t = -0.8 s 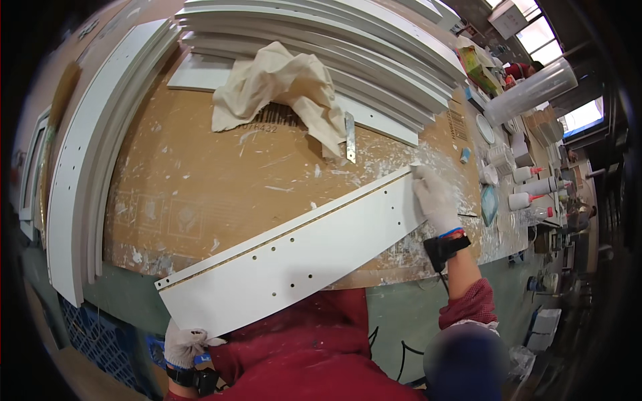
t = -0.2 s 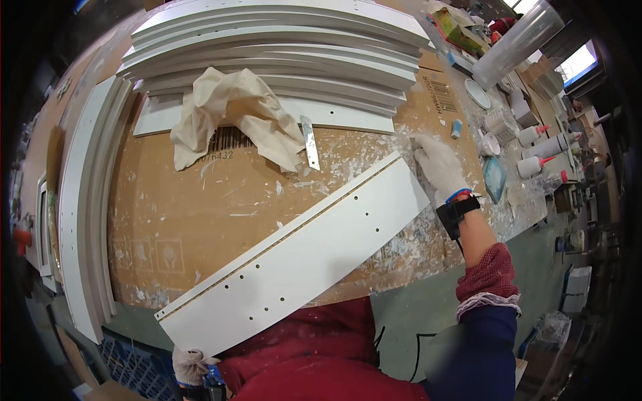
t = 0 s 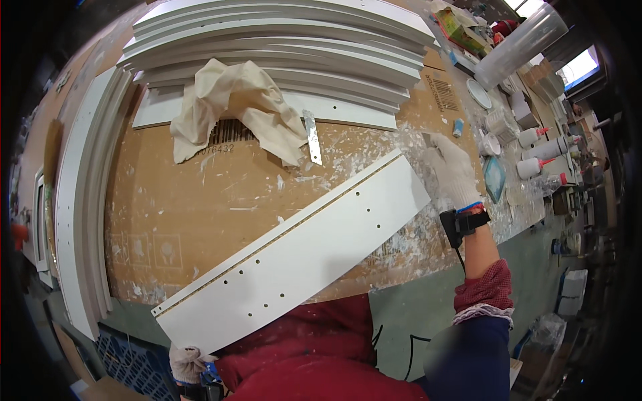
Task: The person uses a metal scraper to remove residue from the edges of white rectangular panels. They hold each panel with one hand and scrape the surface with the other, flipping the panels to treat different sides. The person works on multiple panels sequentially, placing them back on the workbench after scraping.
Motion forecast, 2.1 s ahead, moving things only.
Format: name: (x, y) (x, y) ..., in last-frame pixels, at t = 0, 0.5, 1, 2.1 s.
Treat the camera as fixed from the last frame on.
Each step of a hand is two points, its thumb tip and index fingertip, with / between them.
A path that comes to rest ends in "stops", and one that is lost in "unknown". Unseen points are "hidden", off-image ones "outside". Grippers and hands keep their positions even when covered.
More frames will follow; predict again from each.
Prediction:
white grooved panel with holes: (297, 253) (297, 259) (286, 269) (260, 282)
small metal scraper: (428, 140) (435, 172) (446, 185) hidden
cream cloth rag: (238, 102) (238, 102) (238, 102) (220, 113)
left hand: (195, 348)/(195, 326) (170, 334)/(171, 316) (173, 332)/(164, 306) (185, 326)/(199, 326)
right hand: (430, 151)/(431, 141) (436, 181)/(432, 170) (447, 191)/(449, 177) (236, 75)/(235, 65)

